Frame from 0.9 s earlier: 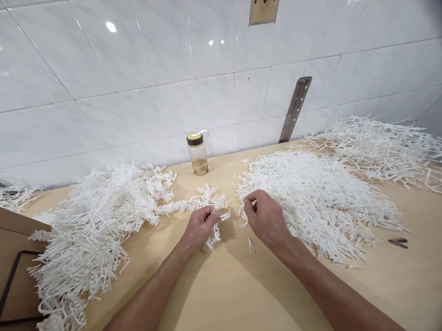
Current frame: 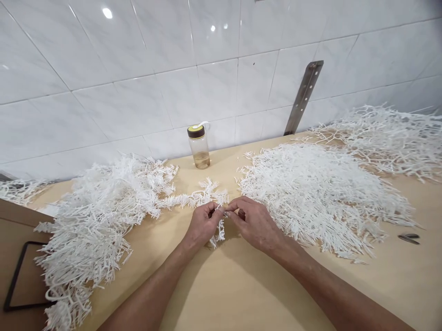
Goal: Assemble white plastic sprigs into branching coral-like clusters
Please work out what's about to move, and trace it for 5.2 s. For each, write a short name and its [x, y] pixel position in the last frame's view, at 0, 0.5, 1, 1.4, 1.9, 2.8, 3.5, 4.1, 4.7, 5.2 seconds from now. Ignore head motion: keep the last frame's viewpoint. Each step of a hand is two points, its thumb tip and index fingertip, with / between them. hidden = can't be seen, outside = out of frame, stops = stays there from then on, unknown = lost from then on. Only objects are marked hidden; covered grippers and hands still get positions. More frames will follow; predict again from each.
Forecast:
white plastic sprig cluster: [220, 228] [220, 228] [213, 221] [215, 222] [215, 224] [208, 219] [218, 212] [224, 206] [222, 219] [224, 218]
left hand: [227, 207]/[220, 219] [226, 207]/[220, 218] [219, 201]/[214, 212] [222, 202]/[218, 213] [225, 203]/[219, 215] [215, 196]/[219, 201] [219, 199]/[217, 201] [225, 208]/[228, 206] [222, 207]/[222, 212] [226, 207]/[224, 214]
right hand: [231, 212]/[227, 213] [231, 211]/[227, 216] [233, 213]/[233, 216] [262, 188]/[258, 182] [228, 213]/[226, 213] [270, 186]/[267, 180] [225, 215]/[227, 218] [229, 208]/[229, 210] [225, 211]/[223, 210] [229, 208]/[226, 204]

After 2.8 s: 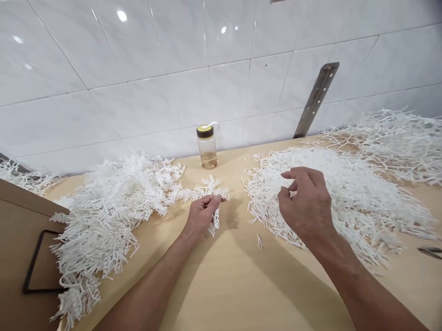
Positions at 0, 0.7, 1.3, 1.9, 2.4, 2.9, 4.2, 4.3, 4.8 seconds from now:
white plastic sprig cluster: [215, 218] [225, 212] [232, 206] [230, 219] [232, 218] [232, 220] [234, 224] [233, 223] [233, 219]
left hand: [224, 196]/[226, 201] [227, 199]/[224, 201] [233, 208]/[235, 206] [229, 207]/[230, 212] [234, 207]/[231, 214] [235, 209]/[229, 215] [235, 215]/[237, 218] [234, 215]/[234, 219] [232, 215]/[234, 215]
right hand: [280, 188]/[278, 182] [232, 216]/[235, 219] [237, 208]/[237, 210] [233, 211]/[231, 210] [237, 209]/[234, 205] [241, 208]/[234, 202] [240, 210]/[238, 216] stops

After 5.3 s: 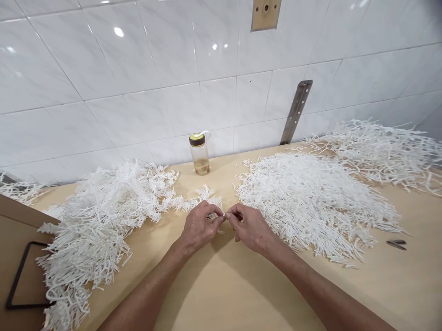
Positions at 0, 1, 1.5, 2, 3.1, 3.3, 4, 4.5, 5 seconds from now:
white plastic sprig cluster: [222, 218] [225, 223] [224, 226] [223, 227] [223, 225] [223, 227] [220, 219] [223, 220] [223, 223]
left hand: [223, 217]/[223, 218] [228, 217]/[226, 222] [228, 216]/[222, 223] [229, 217]/[222, 225] [228, 213]/[221, 224] [227, 216]/[221, 225] [221, 207]/[217, 215] [224, 209]/[220, 218] [225, 210]/[220, 220]
right hand: [228, 214]/[227, 221] [237, 205]/[232, 203] [229, 215]/[228, 219] [250, 201]/[248, 204] [229, 217]/[229, 223] [231, 219]/[230, 225] [266, 191]/[263, 191] [228, 214]/[223, 216] [228, 217]/[230, 222]

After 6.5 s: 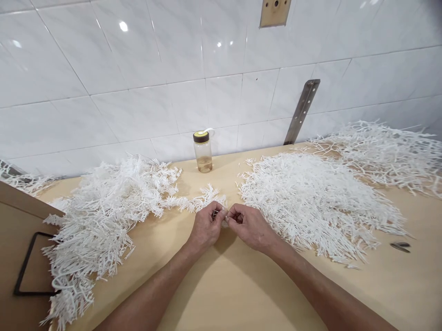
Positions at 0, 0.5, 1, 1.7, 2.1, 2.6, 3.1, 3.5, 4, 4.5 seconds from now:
white plastic sprig cluster: [224, 220] [225, 218] [225, 215] [225, 218] [225, 216] [223, 214] [223, 216] [223, 217] [224, 219] [218, 213]
left hand: [225, 211]/[224, 218] [225, 212]/[224, 218] [225, 208]/[221, 219] [226, 211]/[218, 223] [224, 214]/[222, 223] [226, 205]/[221, 217] [225, 210]/[219, 221] [224, 211]/[219, 221] [227, 209]/[219, 220] [222, 202]/[216, 214]
right hand: [230, 220]/[231, 224] [230, 219]/[231, 223] [228, 215]/[229, 217] [230, 218]/[229, 220] [240, 212]/[240, 216] [240, 205]/[237, 202] [229, 216]/[228, 219] [229, 218]/[230, 222] [229, 217]/[231, 222] [235, 212]/[237, 215]

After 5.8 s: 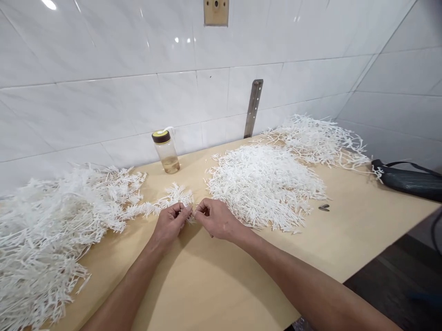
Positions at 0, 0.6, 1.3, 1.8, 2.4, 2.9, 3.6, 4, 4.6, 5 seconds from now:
left hand: [194, 206]/[186, 221] [193, 207]/[185, 221] [179, 199]/[185, 208] [185, 202]/[188, 208] [190, 205]/[192, 207] [192, 208]/[189, 220] [190, 205]/[188, 218] [193, 207]/[188, 220] stops
right hand: [196, 214]/[198, 218] [192, 218]/[197, 222] [224, 181]/[226, 181] [192, 211]/[191, 215] [198, 202]/[200, 209] [197, 202]/[201, 211] [198, 205]/[197, 207] [197, 206]/[195, 209] [200, 208]/[199, 211] [224, 187]/[222, 187]

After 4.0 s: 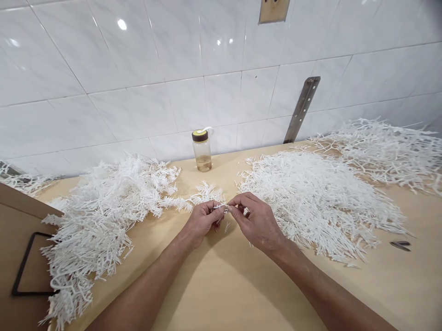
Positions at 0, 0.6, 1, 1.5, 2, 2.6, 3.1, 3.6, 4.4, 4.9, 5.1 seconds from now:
left hand: [229, 207]/[221, 218] [233, 209]/[224, 220] [230, 209]/[222, 218] [227, 204]/[219, 217] [229, 206]/[221, 218] [227, 204]/[220, 215] [224, 205]/[220, 215] [220, 203]/[214, 214] [221, 200]/[220, 208] [224, 202]/[227, 209] [226, 203]/[229, 212]
right hand: [232, 206]/[229, 209] [233, 209]/[232, 212] [261, 192]/[259, 192] [229, 209]/[228, 209] [231, 208]/[232, 213] [230, 208]/[229, 207] [223, 212]/[228, 220] [218, 230]/[218, 236] [224, 213]/[223, 213] [218, 213]/[218, 217] [220, 211]/[222, 218]

